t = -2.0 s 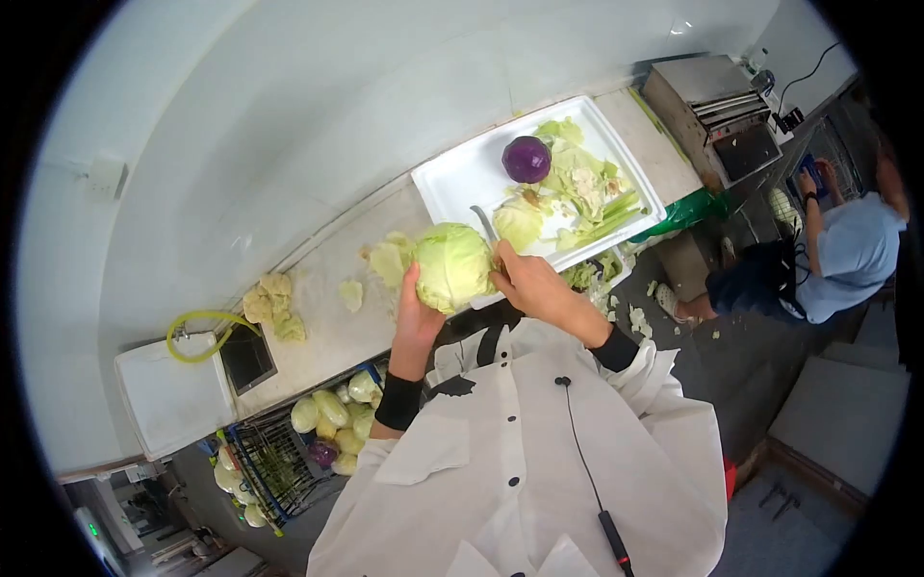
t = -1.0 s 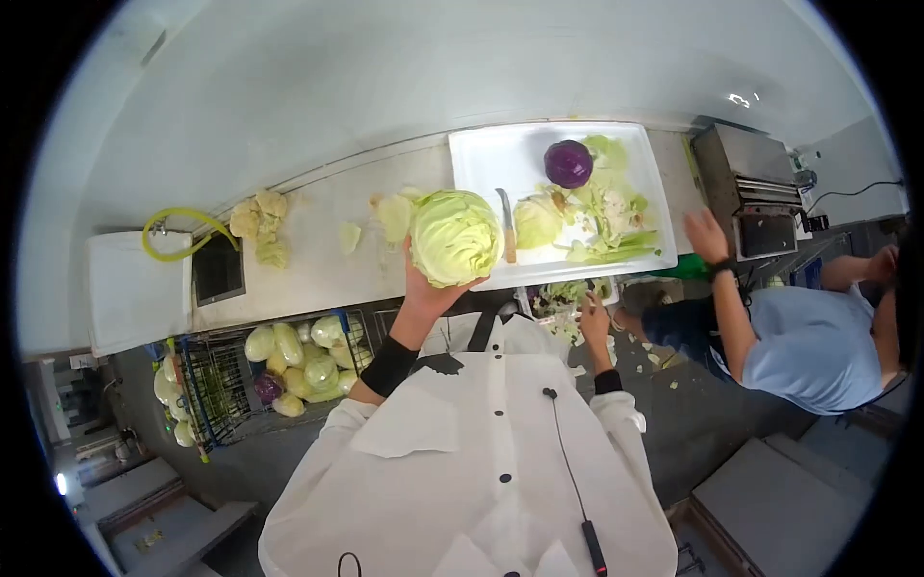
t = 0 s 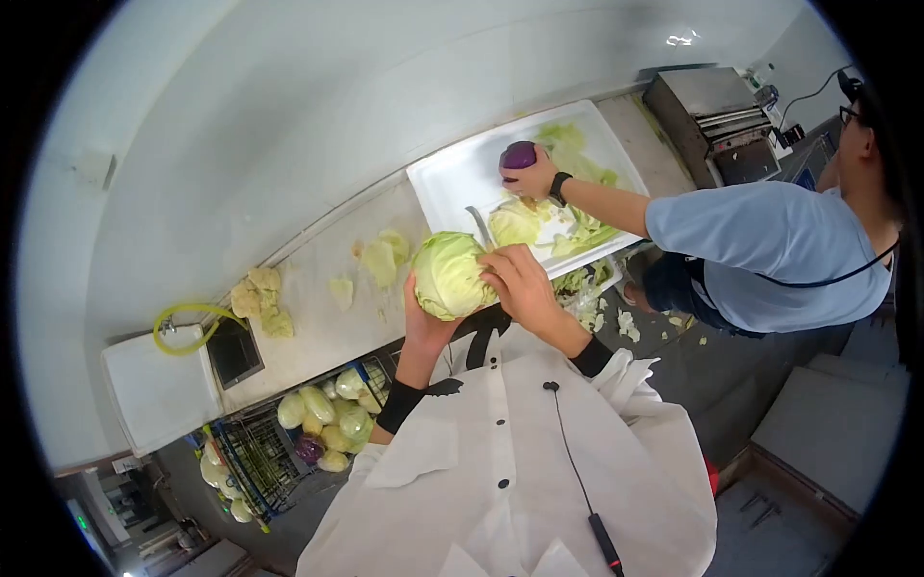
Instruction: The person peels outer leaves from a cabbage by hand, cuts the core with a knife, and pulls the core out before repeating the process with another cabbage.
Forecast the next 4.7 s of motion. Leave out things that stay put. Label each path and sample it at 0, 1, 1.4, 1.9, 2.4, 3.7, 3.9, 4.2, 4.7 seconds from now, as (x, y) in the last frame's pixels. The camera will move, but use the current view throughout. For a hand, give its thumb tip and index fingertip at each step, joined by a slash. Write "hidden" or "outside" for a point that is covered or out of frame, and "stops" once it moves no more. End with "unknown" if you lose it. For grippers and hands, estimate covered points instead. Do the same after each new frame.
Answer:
right hand: (486, 272)/(486, 251) (504, 291)/(513, 291) (572, 287)/(582, 276) (497, 281)/(495, 263) (495, 289)/(503, 280) (581, 278)/(584, 269) (534, 280)/(536, 263) (507, 281)/(514, 271) (584, 290)/(601, 270)

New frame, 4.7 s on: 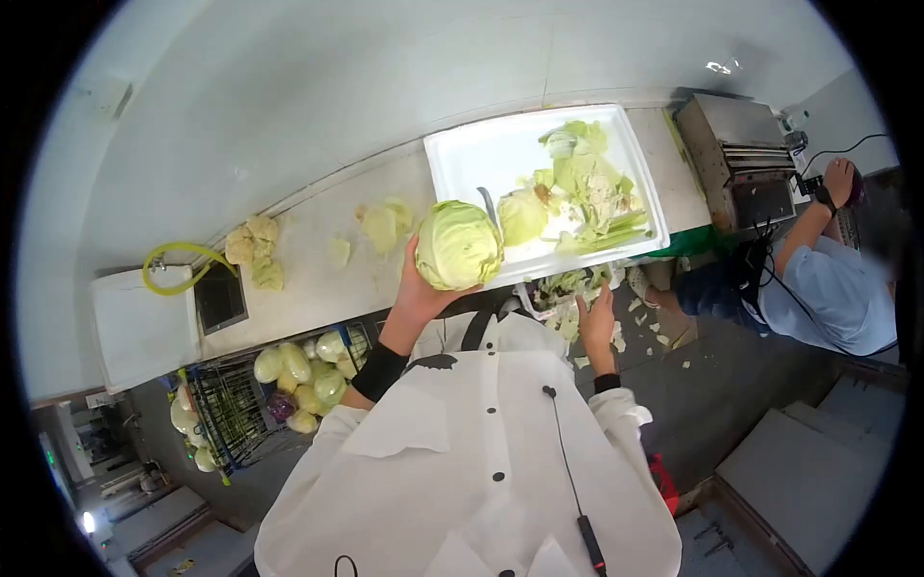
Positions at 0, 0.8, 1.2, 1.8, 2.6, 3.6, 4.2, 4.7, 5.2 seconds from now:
green cabbage head: (459, 245) (406, 272) (366, 284) (400, 268) (447, 276) (437, 253) (444, 247) stops
curved knife with wooden handle: (491, 211) (491, 211) (491, 211) (491, 211) (491, 211) (487, 223) (495, 238) (481, 253) (470, 253)
left hand: (424, 247)/(454, 220) (382, 275)/(383, 263) (340, 289)/(352, 269) (363, 242)/(408, 238) (416, 260)/(434, 254) (427, 240)/(420, 239) (431, 235)/(423, 232) stops
right hand: (582, 292)/(602, 275) (431, 273)/(448, 280) (385, 284)/(398, 291) (522, 306)/(524, 309) (456, 292)/(468, 241) (492, 244)/(505, 237) (492, 263)/(500, 263) (480, 275)/(489, 280) (474, 273)/(487, 270)

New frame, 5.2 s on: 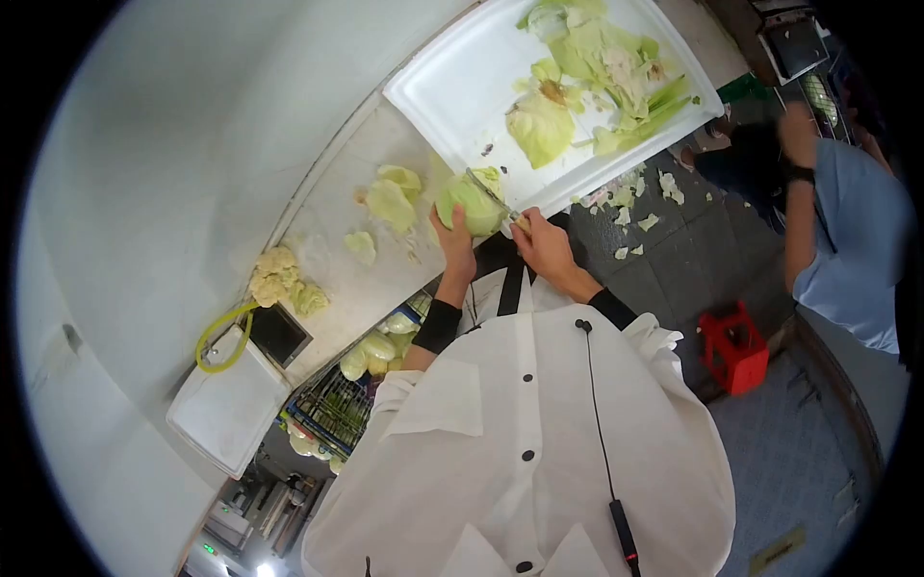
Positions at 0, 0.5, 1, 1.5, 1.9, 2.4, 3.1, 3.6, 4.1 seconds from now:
green cabbage head: (471, 203) (471, 204) (471, 203) (471, 202) (450, 226) (480, 283) (524, 318) (524, 301) (525, 316)
curved knife with wooden handle: (501, 203) (502, 207) (501, 198) (543, 161) (513, 153) (493, 180) stops
left hand: (455, 202)/(441, 196) (457, 203)/(442, 197) (460, 201)/(443, 196) (450, 200)/(440, 195) (401, 226)/(428, 202) (447, 267)/(457, 210) (488, 286)/(494, 236) (487, 304)/(485, 238) (505, 307)/(489, 237)
right hand: (515, 224)/(527, 212) (516, 227)/(529, 223) (514, 217)/(525, 213) (549, 190)/(559, 181) (538, 177)/(539, 152) (514, 290)/(492, 279) (559, 318)/(544, 325) (588, 253)/(589, 245) (564, 306)/(561, 296)

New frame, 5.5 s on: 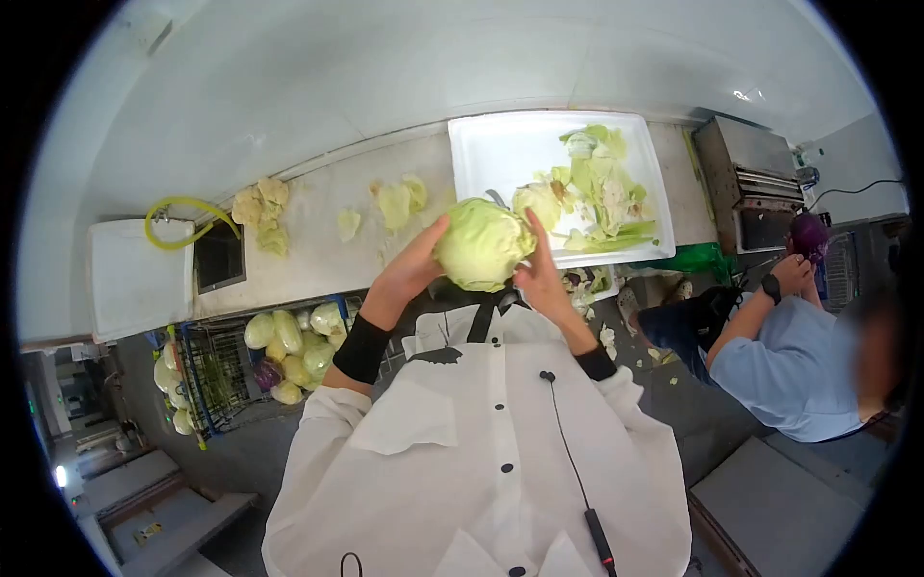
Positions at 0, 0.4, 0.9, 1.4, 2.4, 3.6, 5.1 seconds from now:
green cabbage head: (482, 245) (495, 229) (455, 218) (425, 225) (396, 228) (408, 227) (416, 190)
bunch of outer cabbage leaves: hidden hidden hidden hidden hidden (433, 219) (483, 191)
left hand: (448, 217)/(468, 210) (446, 221)/(454, 205) (404, 195)/(428, 183) (383, 199)/(419, 201) (396, 242)/(403, 183) (399, 245)/(416, 185) (408, 206)/(402, 168)
right hand: (518, 254)/(530, 213) (545, 218)/(488, 214) (501, 206)/(448, 206) (456, 209)/(428, 226) (404, 258)/(411, 184) (446, 211)/(454, 182) (500, 196)/(489, 195)

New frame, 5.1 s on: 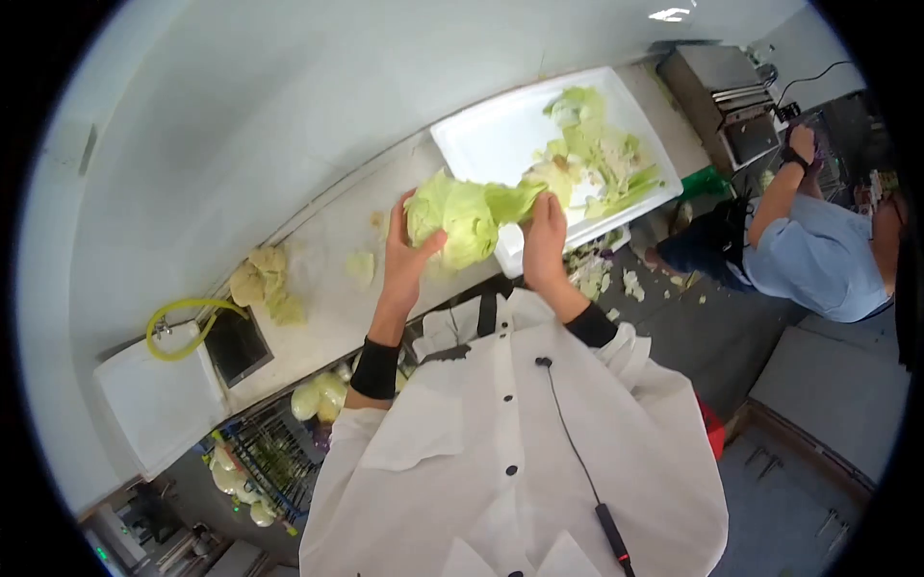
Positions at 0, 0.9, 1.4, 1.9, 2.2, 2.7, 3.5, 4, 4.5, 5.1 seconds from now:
green cabbage head: (450, 221) (431, 216) (432, 219) (427, 213) (422, 213) (407, 228) (446, 228) (449, 216) (447, 193) (385, 226)
bunch of outer cabbage leaves: (514, 201) (508, 233) (492, 239) (490, 234) (510, 227) (551, 211) (504, 205) (519, 205) (530, 200) (629, 288)
left hand: (453, 241)/(422, 201) (405, 221)/(417, 199) (408, 220)/(404, 194) (400, 216)/(404, 192) (383, 221)/(415, 193) (347, 243)/(391, 199) (387, 251)/(428, 197) (394, 245)/(431, 191) (405, 218)/(419, 176) (376, 228)/(389, 203)
right hand: (533, 201)/(520, 202) (487, 232)/(492, 209) (473, 243)/(472, 209) (499, 235)/(494, 217) (521, 220)/(520, 193) (557, 188)/(547, 177) (507, 216)/(496, 195) (520, 206)/(509, 181) (533, 211)/(532, 183) (639, 290)/(653, 272)

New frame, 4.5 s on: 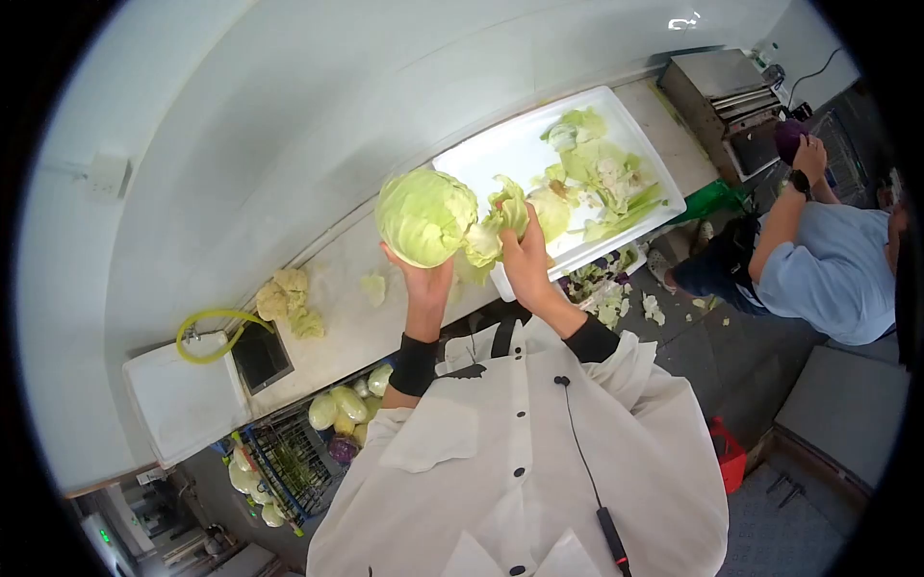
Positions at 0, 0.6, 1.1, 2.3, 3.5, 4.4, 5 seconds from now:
green cabbage head: (426, 218) (380, 249) (435, 281) (473, 271) (460, 261) (466, 267) (474, 262)
curved knife with wooden handle: (519, 232) (519, 232) (519, 232) (519, 232) (519, 232) (509, 236) (497, 213)
bunch of outer cabbage leaves: (498, 221) (629, 305) hidden hidden hidden hidden hidden
left hand: (385, 242)/(404, 203) (370, 250)/(385, 228) (397, 290)/(425, 266) (450, 263)/(457, 254) (432, 252)/(460, 245) (446, 267)/(447, 261) (460, 248)/(453, 246)
right hand: (502, 231)/(500, 205) (640, 307)/(655, 288) (624, 264)/(634, 261) (504, 265)/(504, 239) (585, 283)/(586, 273) (506, 247)/(498, 258) (501, 235)/(496, 238)

